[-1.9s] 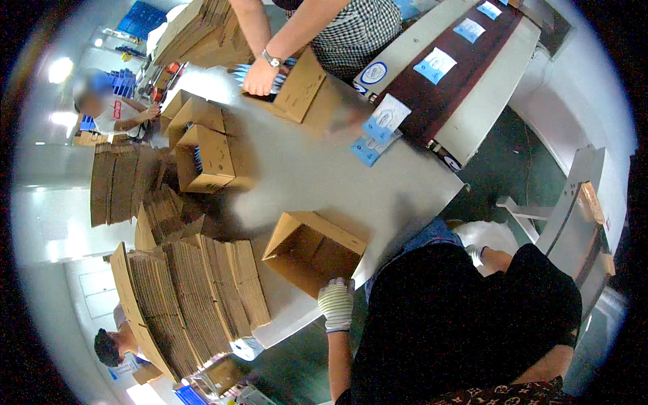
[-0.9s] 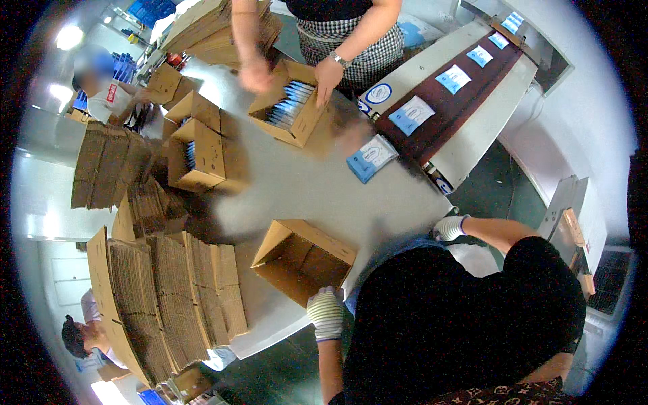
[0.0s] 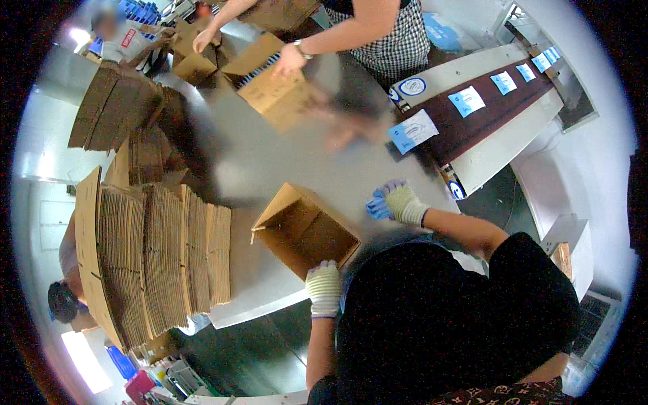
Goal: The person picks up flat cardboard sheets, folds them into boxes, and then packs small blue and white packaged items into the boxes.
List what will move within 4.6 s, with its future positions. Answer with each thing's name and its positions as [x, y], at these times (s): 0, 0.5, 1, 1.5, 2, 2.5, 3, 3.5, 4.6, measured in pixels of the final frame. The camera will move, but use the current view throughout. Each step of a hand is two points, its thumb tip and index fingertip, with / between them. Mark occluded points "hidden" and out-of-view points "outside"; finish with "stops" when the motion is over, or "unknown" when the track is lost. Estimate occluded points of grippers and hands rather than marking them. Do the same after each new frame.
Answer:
open brown cardboard box: [305, 231] [293, 229] [302, 237] [299, 241] [295, 237] [296, 235] [292, 237] [289, 238] [297, 233]
stack of blue and white packets: [385, 204] [308, 245] [326, 245] [321, 247] stops
stack of blue and white packets: hidden [390, 148] [390, 148] [390, 148] [390, 148] [391, 152] [390, 194] [294, 242] [304, 237]
left hand: [343, 269]/[332, 268] [341, 267]/[339, 264] [346, 268]/[342, 264] [334, 270]/[331, 269] [329, 268]/[326, 265] [333, 273]/[327, 269] [331, 271]/[329, 269] [336, 270]/[334, 267] [334, 261]/[327, 257]
right hand: [389, 203]/[386, 188] [317, 253]/[305, 242] [332, 255]/[326, 251] [364, 256]/[356, 250] [372, 219]/[365, 210] [394, 134]/[392, 129] [394, 206]/[394, 191] [304, 258]/[284, 244] [377, 206]/[369, 184]

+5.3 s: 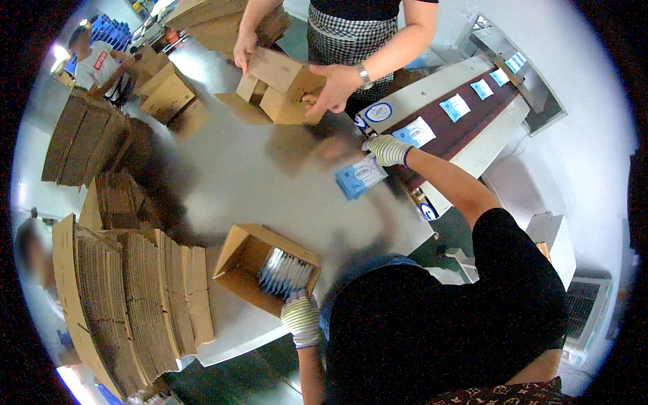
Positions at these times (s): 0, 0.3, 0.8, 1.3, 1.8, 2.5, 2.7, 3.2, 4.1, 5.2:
open brown cardboard box: [266, 269] [270, 273] [270, 268] [275, 256] [275, 258] [176, 129] [165, 118] stops
stack of blue and white packets: [360, 176] [361, 178] [356, 222] [287, 262] [267, 266] [148, 147] hidden hidden hidden hidden
foldable brown cardboard box: [74, 304] [74, 304] [74, 304] [74, 304] [74, 304] [74, 304] [74, 304] [72, 310] [315, 291] [315, 286]
left hand: [308, 297]/[303, 297] [312, 296]/[304, 298] [307, 300]/[303, 296] [312, 299]/[310, 296] [314, 305]/[309, 300] [151, 386]/[136, 389] [120, 380]/[100, 389] [119, 380]/[105, 377] [259, 372]/[271, 359] [313, 336]/[304, 337]
right hand: [374, 159]/[369, 151] [371, 165]/[358, 156] [361, 228]/[360, 215] [304, 287]/[281, 257] [310, 309]/[302, 292] [168, 213]/[161, 199] [251, 276]/[239, 263] [321, 272]/[311, 257] [345, 191]/[337, 185] [319, 269]/[319, 223]

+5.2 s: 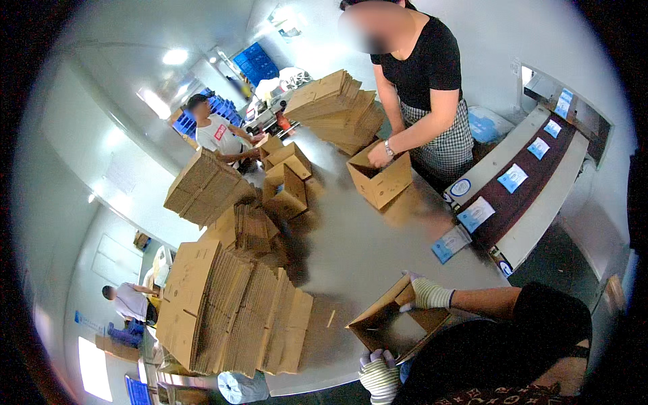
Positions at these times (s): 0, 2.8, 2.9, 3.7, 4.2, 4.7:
foldable brown cardboard box: [397, 319] [372, 312] [371, 312] [362, 311] stops
left hand: [388, 353]/[380, 353] [401, 345]/[395, 344] [400, 345]/[393, 343] [388, 346]/[380, 345] [391, 345]/[381, 347] [384, 347]/[376, 349]
right hand: [402, 309]/[406, 275] [406, 334]/[407, 332] [404, 335]/[406, 333] [392, 333]/[397, 331] stops

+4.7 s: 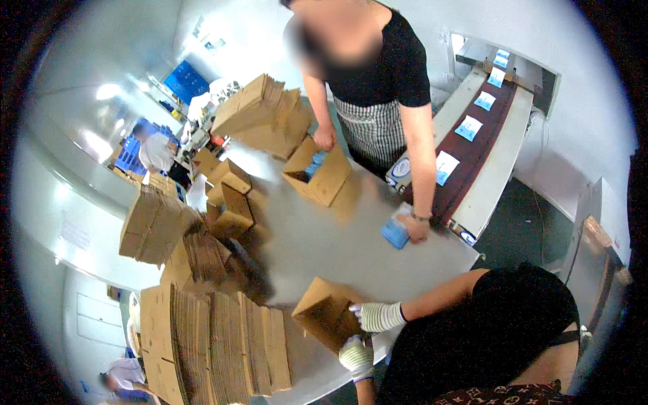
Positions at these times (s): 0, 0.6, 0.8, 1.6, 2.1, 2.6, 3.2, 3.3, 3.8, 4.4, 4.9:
foldable brown cardboard box: [329, 315] [326, 318] [327, 315] [330, 314] [335, 317] [334, 317] [332, 315] [332, 314] [332, 318] [337, 321] [342, 324]
stack of blue and white packets: hidden [402, 225] [402, 225] [402, 225] [402, 225] [394, 230] [402, 232] [405, 240] [391, 285] [360, 330] [363, 334]
left hand: [364, 345]/[357, 349] [367, 340]/[359, 341] [367, 339]/[360, 340] [367, 338]/[361, 339] [367, 340]/[359, 341] [364, 342]/[359, 342] [365, 339]/[356, 340] [366, 336]/[356, 336] [368, 340]/[362, 340] [382, 340]/[378, 341] [392, 339]/[379, 341]
right hand: [363, 332]/[369, 329] [365, 326]/[372, 324] [367, 327]/[372, 323] [365, 326]/[371, 323] [367, 305]/[364, 297] [392, 221]/[388, 215] [404, 231]/[403, 225] [409, 242]/[408, 236] [395, 298]/[387, 289] [358, 333]/[351, 330] [360, 329]/[359, 324]

